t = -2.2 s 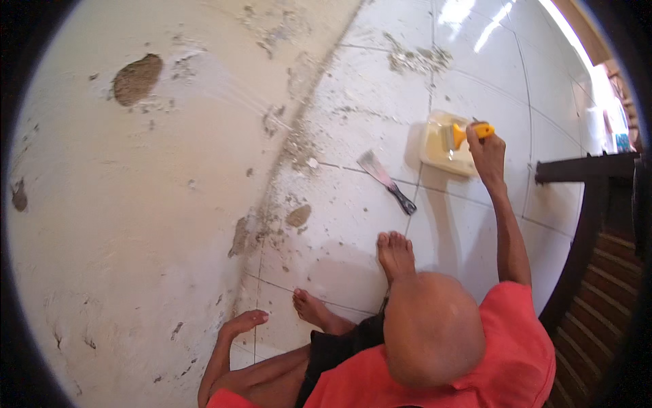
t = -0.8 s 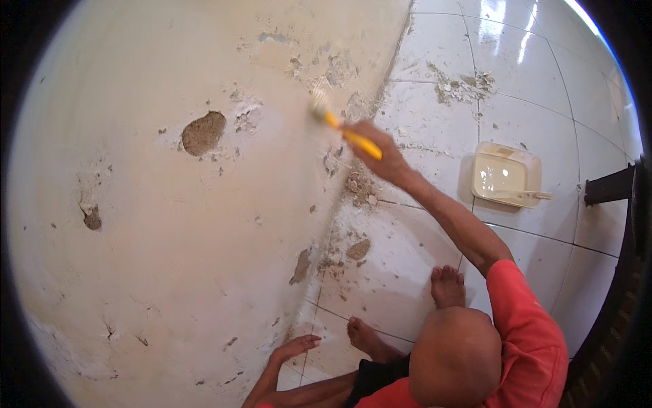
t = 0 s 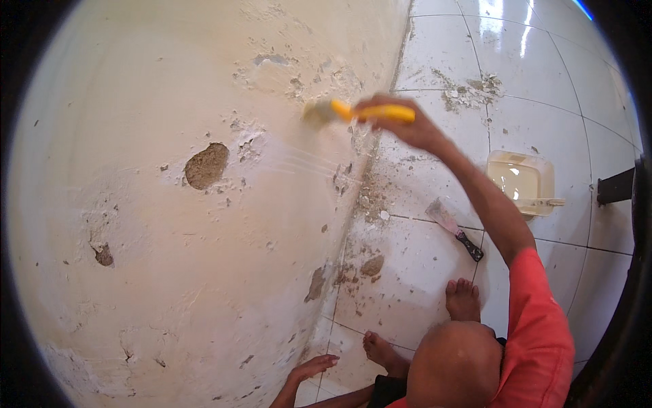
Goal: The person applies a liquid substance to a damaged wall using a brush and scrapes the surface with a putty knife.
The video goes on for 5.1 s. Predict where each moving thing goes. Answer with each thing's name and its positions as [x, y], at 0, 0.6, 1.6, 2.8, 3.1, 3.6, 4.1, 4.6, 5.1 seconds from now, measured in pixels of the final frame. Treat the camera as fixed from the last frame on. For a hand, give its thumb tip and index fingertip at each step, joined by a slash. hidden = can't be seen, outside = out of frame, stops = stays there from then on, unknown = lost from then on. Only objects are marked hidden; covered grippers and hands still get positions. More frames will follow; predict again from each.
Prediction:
paintbrush with yellow handle: [351, 111] [342, 46] [271, 86] [452, 187] [528, 172] [543, 183] [542, 192] [371, 193] [384, 149]
right hand: [370, 121]/[356, 111] [359, 53]/[347, 42] [299, 94]/[278, 78] [462, 197]/[453, 184] [530, 165]/[529, 170] [560, 187]/[553, 180] [563, 216]/[553, 201] [377, 207]/[373, 195] [392, 159]/[387, 149]

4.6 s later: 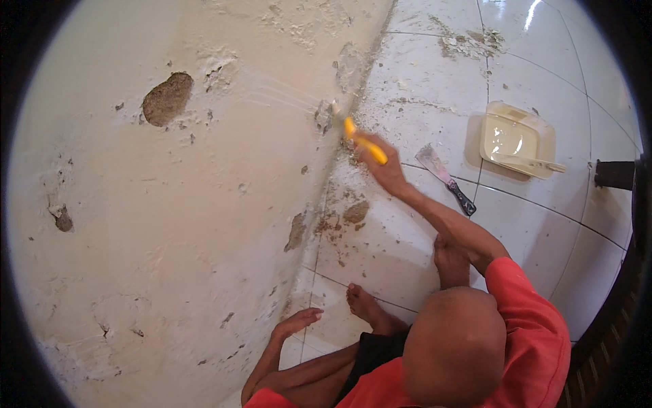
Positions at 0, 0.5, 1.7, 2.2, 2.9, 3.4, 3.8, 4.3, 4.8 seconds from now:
paintbrush with yellow handle: [354, 134] [369, 89] [381, 72] [378, 72] [375, 45] [368, 22] [355, 89] [314, 131] [288, 107]
right hand: [360, 149]/[356, 136] [377, 99]/[372, 89] [390, 76]/[385, 70] [387, 69]/[381, 66] [380, 60]/[375, 52] [382, 28]/[375, 20] [373, 89]/[364, 79] [336, 151]/[324, 136] [306, 141]/[295, 115]

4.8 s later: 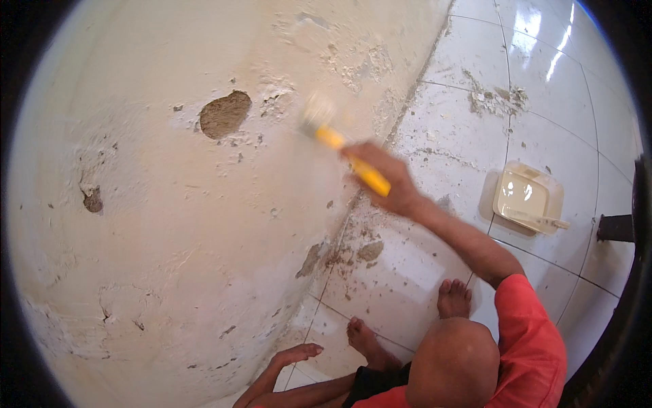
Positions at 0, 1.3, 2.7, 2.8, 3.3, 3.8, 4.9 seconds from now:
paintbrush with yellow handle: [338, 144] [386, 211] [484, 172] [415, 157] [334, 118] [365, 46] [393, 108]
left hand: [320, 351]/[321, 351] [319, 344]/[321, 342] [321, 343]/[323, 339] [322, 339]/[323, 338] [324, 345]/[324, 344] stops
right hand: [348, 179]/[344, 153] [397, 230]/[388, 216] [520, 193]/[505, 174] [461, 175]/[441, 155] [348, 152]/[342, 130] [381, 67]/[376, 47] [405, 124]/[401, 111]

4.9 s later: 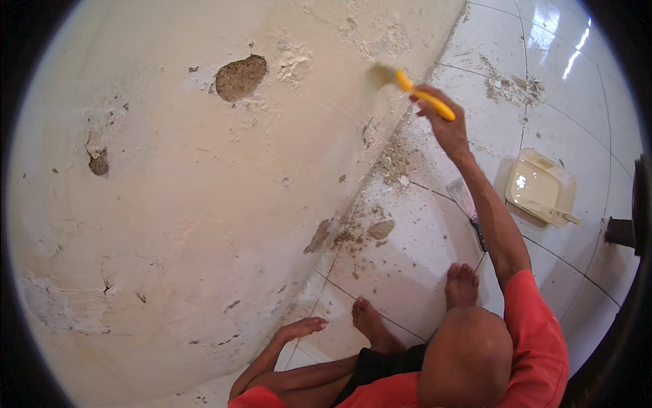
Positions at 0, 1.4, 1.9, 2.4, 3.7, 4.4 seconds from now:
paintbrush with yellow handle: [407, 86] [396, 150] [378, 233] [329, 268] [326, 295] [318, 296]
putty knife with black handle: [471, 213] [471, 213] [471, 213] [417, 207] [382, 198] [423, 118]
left hand: [326, 325]/[327, 323] [384, 287]/[391, 275] [396, 244]/[404, 246] [333, 287]/[334, 290] [328, 310]/[332, 312] [322, 310]/[324, 310]
right hand: [419, 102]/[416, 89] [425, 169]/[414, 153] [457, 254]/[462, 224] [430, 224]/[425, 207] [400, 204]/[390, 196] [434, 119]/[420, 121]

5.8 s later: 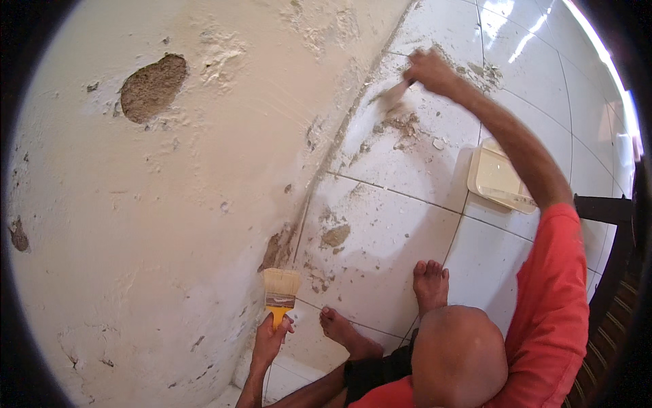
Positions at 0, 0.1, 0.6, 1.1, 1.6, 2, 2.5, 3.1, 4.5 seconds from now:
paintbrush with yellow handle: [278, 307] [277, 308] [275, 295] [313, 226] [442, 219] [516, 165] [519, 169] [546, 196] [341, 169]
putty knife with black handle: [402, 87] [419, 72] [409, 77] [440, 77] [410, 127] stops
left hand: [286, 318]/[289, 318] [285, 318]/[288, 318] [282, 309]/[285, 311] [318, 249]/[326, 252] [452, 224]/[442, 244] [403, 264]/[397, 262] [293, 315]/[292, 307] [299, 320]/[300, 315] [302, 331]/[304, 325]
right hand: [417, 79]/[408, 82] [430, 68]/[419, 70] [425, 83]/[416, 80] [454, 92]/[449, 88] [445, 222]/[438, 209] [515, 165]/[517, 160] [521, 168]/[522, 162] [555, 211]/[548, 199] [342, 177]/[338, 168]

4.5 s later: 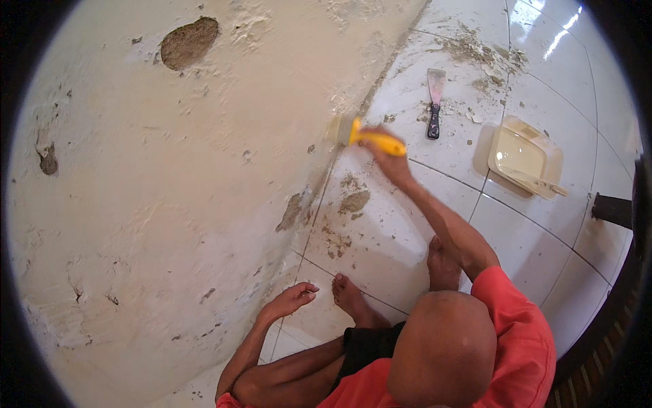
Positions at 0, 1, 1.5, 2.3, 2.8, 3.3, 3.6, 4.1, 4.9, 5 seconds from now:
paintbrush with yellow handle: [363, 136] [319, 201] [318, 196] [364, 143] [352, 166] [333, 197] [394, 94] [402, 50] [295, 118] [286, 127]
right hand: [364, 144]/[360, 135] [333, 208]/[321, 200] [331, 207]/[320, 199] [360, 157]/[360, 152] [353, 171]/[351, 166] [340, 192]/[337, 188] [392, 102]/[392, 95] [397, 66]/[395, 60] [316, 127]/[299, 123] [312, 132]/[302, 126]

